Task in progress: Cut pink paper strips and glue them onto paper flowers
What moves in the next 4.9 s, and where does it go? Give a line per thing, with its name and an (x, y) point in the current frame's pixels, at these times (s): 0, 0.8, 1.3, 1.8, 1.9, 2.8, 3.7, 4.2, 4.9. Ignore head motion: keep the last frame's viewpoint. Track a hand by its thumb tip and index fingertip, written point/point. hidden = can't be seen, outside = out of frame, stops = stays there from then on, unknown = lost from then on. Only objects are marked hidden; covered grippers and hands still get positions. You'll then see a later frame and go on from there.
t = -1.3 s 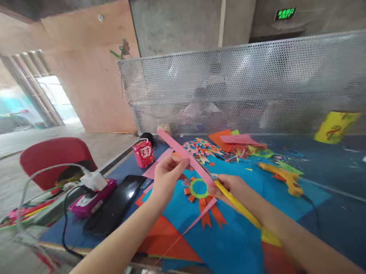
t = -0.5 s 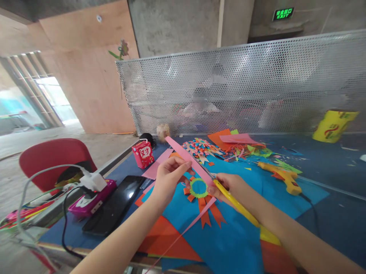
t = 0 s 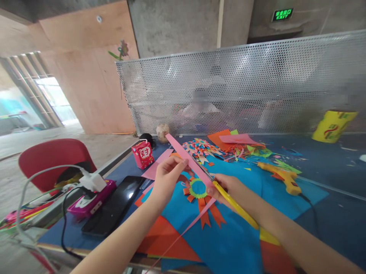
scissors with yellow and red handles: (218, 186) (220, 187) (230, 169) (231, 173) (227, 179) (225, 188) (224, 187) (227, 181) (228, 181)
pink paper strip: (188, 158) (189, 158) (189, 161) (181, 155) (180, 154) (193, 159) (187, 150) (195, 154) (199, 161)
left hand: (189, 161)/(187, 168) (193, 163)/(190, 170) (182, 155)/(182, 159) (182, 157)/(179, 155) (183, 158)/(180, 156) (190, 164)/(190, 162) (183, 158)/(183, 158) (189, 167)/(190, 167) (189, 172)/(191, 171)
right hand: (204, 191)/(212, 192) (205, 191)/(213, 193) (216, 165)/(228, 176) (221, 169)/(227, 167) (218, 174)/(220, 169) (213, 191)/(219, 187) (215, 190)/(225, 189) (218, 179)/(226, 182) (216, 180)/(230, 184)

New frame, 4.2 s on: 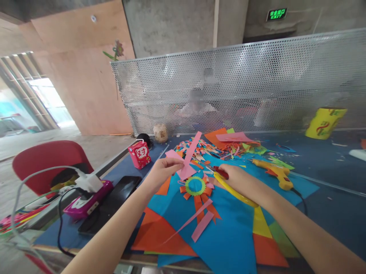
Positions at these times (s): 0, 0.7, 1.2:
pink paper strip: (190, 153) (194, 159) (181, 177)
left hand: (184, 166)/(185, 165) (184, 170)/(186, 170) (178, 177)/(179, 180)
right hand: (213, 177)/(220, 180) (211, 178)/(224, 181) (217, 176)/(230, 179)

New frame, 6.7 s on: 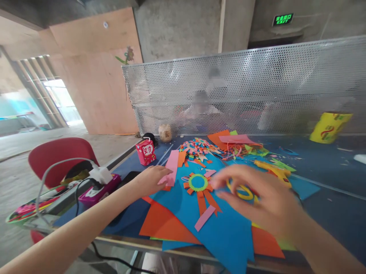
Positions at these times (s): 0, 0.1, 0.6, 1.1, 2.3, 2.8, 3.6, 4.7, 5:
pink paper strip: (210, 173) (210, 173) (210, 169) (205, 171) (188, 161) stops
yellow hot glue gun: (276, 170) (276, 170) (276, 170) (276, 170) hidden (220, 153) (217, 155) stops
pink paper sheet: (170, 167) (170, 156) stops
left hand: (167, 181)/(173, 173) (178, 180)/(181, 173) (198, 178)/(195, 165) (205, 175)/(203, 175) (191, 162)/(189, 165) stops
right hand: (215, 189)/(209, 179) (212, 178)/(206, 169) (212, 168)/(210, 168) (208, 168)/(208, 167) unknown

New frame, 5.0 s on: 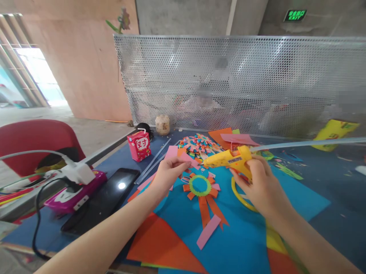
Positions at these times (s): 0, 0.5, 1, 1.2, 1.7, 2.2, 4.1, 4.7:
pink paper strip: (189, 160) (189, 159) (185, 158) (187, 159) (188, 160) (188, 161) (188, 160) (182, 157)
yellow hot glue gun: (232, 159) (234, 158) (236, 157) (236, 157) (235, 157) (233, 159) hidden (286, 181)
left hand: (192, 163)/(192, 165) (191, 160)/(189, 164) (188, 159)/(185, 162) (189, 160)/(187, 164) (191, 162)/(188, 165) (191, 163)/(189, 166) (190, 161)/(187, 164) (185, 158)/(182, 163)

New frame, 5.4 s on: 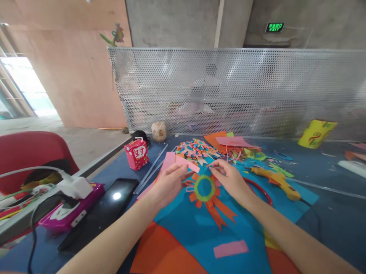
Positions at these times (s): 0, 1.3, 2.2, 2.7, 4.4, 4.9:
pink paper strip: (188, 164) (201, 179) (180, 157) (177, 156) (197, 212) (198, 212)
paper flower rosette: (205, 188) (205, 191) (198, 177) (200, 178) (212, 181) (214, 181)
left hand: (188, 166)/(187, 169) (202, 180)/(201, 184) (183, 160)/(181, 162) (180, 158)/(178, 160) (193, 199)/(212, 199) (196, 205)/(216, 201)
right hand: (211, 168)/(211, 170) (210, 167)/(210, 165) (207, 176)/(208, 178) (211, 177)/(214, 178) unknown

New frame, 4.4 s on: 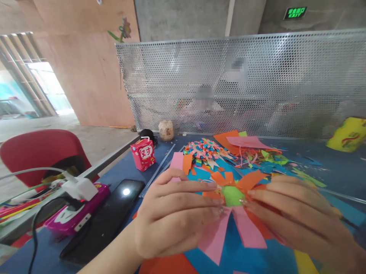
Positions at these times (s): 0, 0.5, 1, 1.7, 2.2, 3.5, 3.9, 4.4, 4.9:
pink paper strip: (215, 237) (216, 240) (215, 242) (207, 160) (199, 162) (204, 217) (202, 217) (200, 217) (200, 210)
paper flower rosette: (233, 196) (234, 194) (234, 194) (223, 199) (219, 201) (223, 184) (223, 184) (222, 184) (222, 181)
left hand: (207, 216)/(236, 223) (213, 228)/(243, 229) (213, 232)/(236, 227) (205, 188)/(206, 175) (196, 170)/(199, 170) (213, 198)/(208, 176) (215, 199)/(212, 178) (214, 199)/(212, 177) (211, 196)/(210, 173)

